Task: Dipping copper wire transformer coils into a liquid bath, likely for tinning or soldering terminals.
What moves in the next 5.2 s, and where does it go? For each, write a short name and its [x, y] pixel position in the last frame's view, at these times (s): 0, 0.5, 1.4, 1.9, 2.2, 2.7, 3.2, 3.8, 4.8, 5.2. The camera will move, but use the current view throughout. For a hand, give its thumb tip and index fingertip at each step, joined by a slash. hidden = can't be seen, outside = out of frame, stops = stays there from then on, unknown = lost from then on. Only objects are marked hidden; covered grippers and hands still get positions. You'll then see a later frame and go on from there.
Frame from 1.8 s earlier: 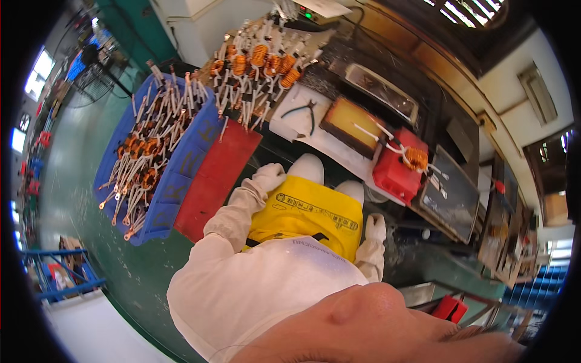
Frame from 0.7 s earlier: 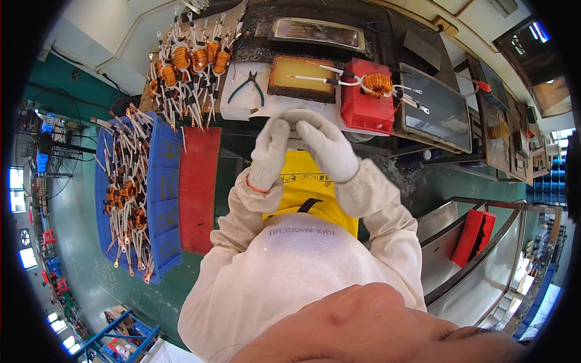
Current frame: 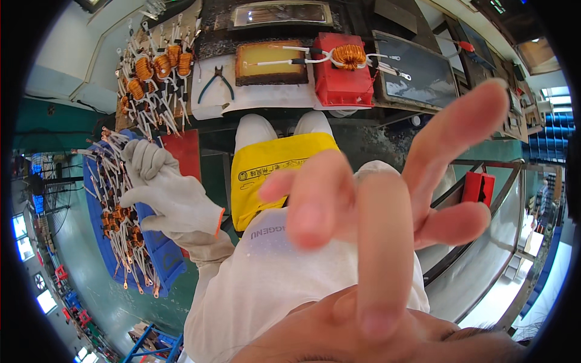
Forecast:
left hand: [138, 142]/[142, 143] [152, 145]/[158, 144] [165, 149]/[173, 141] [147, 166]/[155, 152] [142, 149]/[151, 147] [198, 287]/[169, 241] [155, 140]/[160, 136] [206, 143]/[206, 138] [286, 160]/[281, 158] [290, 166]/[285, 165]
right hand: [476, 216]/[453, 65] [497, 246]/[518, 75] [428, 245]/[416, 319] [446, 268]/[532, 194] [464, 262]/[537, 192] [378, 231]/[201, 126] [269, 185]/[255, 155] [271, 144]/[267, 149] [274, 146]/[264, 138] [280, 121]/[277, 111]

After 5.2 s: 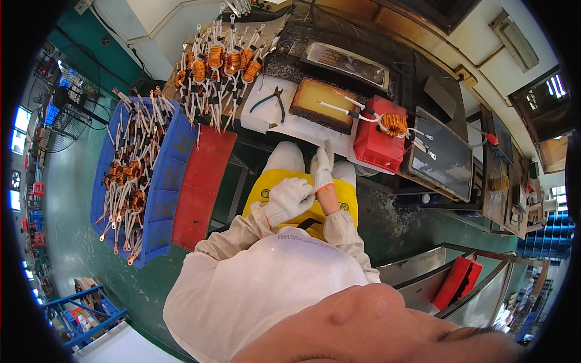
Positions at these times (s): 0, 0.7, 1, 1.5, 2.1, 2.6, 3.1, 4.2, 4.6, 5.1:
copper toroidal coil with white leads: [215, 56] [215, 56] [215, 56] [215, 60] [212, 54] [212, 38] [348, 74] [392, 115] stops
left hand: [312, 198]/[309, 196] [335, 214]/[330, 210] [306, 182]/[304, 174] [221, 64]/[205, 61] [222, 53]/[204, 54] [224, 40]/[221, 32] [358, 82]/[355, 70] [385, 139]/[398, 101] [383, 140]/[399, 104] [380, 139]/[396, 103]
right hand: [315, 157]/[315, 148] [326, 149]/[316, 138] [321, 161]/[314, 162] [337, 181]/[331, 180] [328, 173]/[323, 170] [362, 157]/[363, 150] [392, 133]/[397, 117] [391, 135]/[399, 122] [407, 141]/[414, 129] [427, 122]/[424, 117]

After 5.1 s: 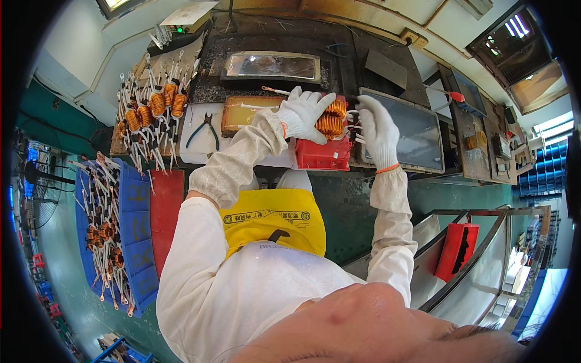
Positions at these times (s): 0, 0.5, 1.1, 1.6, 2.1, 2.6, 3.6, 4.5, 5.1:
copper toroidal coil with white leads: [335, 108] [337, 110] [325, 109] [324, 109] [324, 108] [325, 108] [325, 109] [327, 109] [321, 106]
left hand: [320, 141]/[330, 95] [333, 139]/[339, 95] [292, 159]/[293, 151] [272, 119]/[281, 115] [316, 127]/[306, 93] [298, 136]/[280, 95] [256, 98]/[281, 102] [306, 118]/[301, 98] [309, 120]/[305, 107]
right hand: [366, 111]/[362, 105] [354, 119]/[358, 103] [329, 133]/[329, 95] [330, 132]/[329, 93] [330, 132]/[329, 94] [330, 132]/[328, 94] [331, 132]/[329, 94] [332, 130]/[330, 94] [329, 126]/[323, 90]

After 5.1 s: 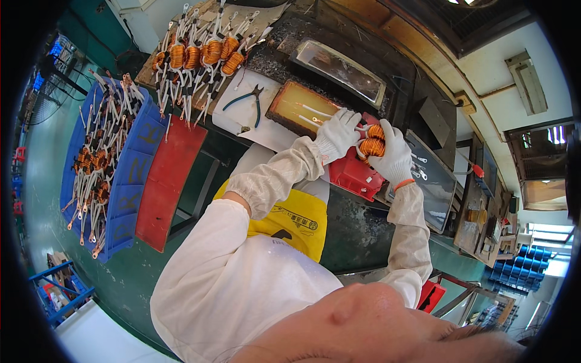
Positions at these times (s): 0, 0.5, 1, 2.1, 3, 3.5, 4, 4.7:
copper toroidal coil with white leads: [371, 148] [370, 146] [370, 145] [375, 153] [375, 152] [378, 129] [376, 120] [376, 119]
copper toroidal coil with white leads: [375, 133] [374, 132] [373, 131] [382, 141] [385, 144] [387, 123] [386, 113] [385, 112]
left hand: [356, 140]/[358, 126] [357, 136]/[356, 121] [356, 136]/[353, 131] [362, 137]/[363, 128] [343, 146]/[349, 141] [374, 117]/[390, 121] [374, 111]/[387, 114] [376, 111]/[389, 118]
right hand: [374, 155]/[385, 121] [373, 153]/[382, 118] [373, 152]/[380, 118] [374, 160]/[393, 131] [376, 154]/[389, 129] [381, 132]/[395, 112] [379, 118]/[393, 103] [378, 117]/[392, 102]

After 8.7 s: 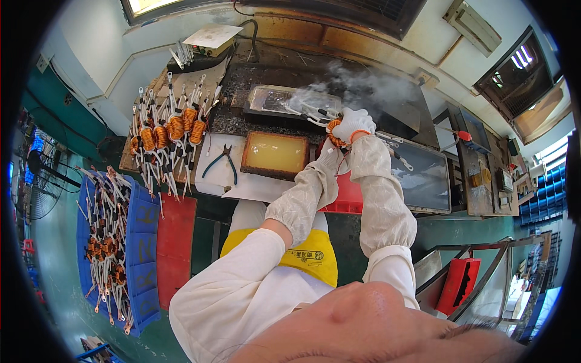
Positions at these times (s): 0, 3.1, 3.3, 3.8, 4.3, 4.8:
copper toroidal coil with white leads: [334, 132] [352, 146] [376, 154] [415, 205] [418, 226] [398, 236]
copper toroidal coil with white leads: [340, 123] [365, 141] [388, 150] [426, 210] [428, 231] [408, 239]
left hand: [339, 128]/[346, 132] [353, 135]/[369, 141] [371, 141]/[385, 145] [413, 197]/[415, 190] [413, 223]/[423, 210] [401, 224]/[402, 228]
right hand: [333, 127]/[346, 115] [354, 150]/[370, 131] [378, 161]/[398, 139] [415, 213]/[439, 204] [418, 232]/[439, 226] [402, 241]/[420, 234]

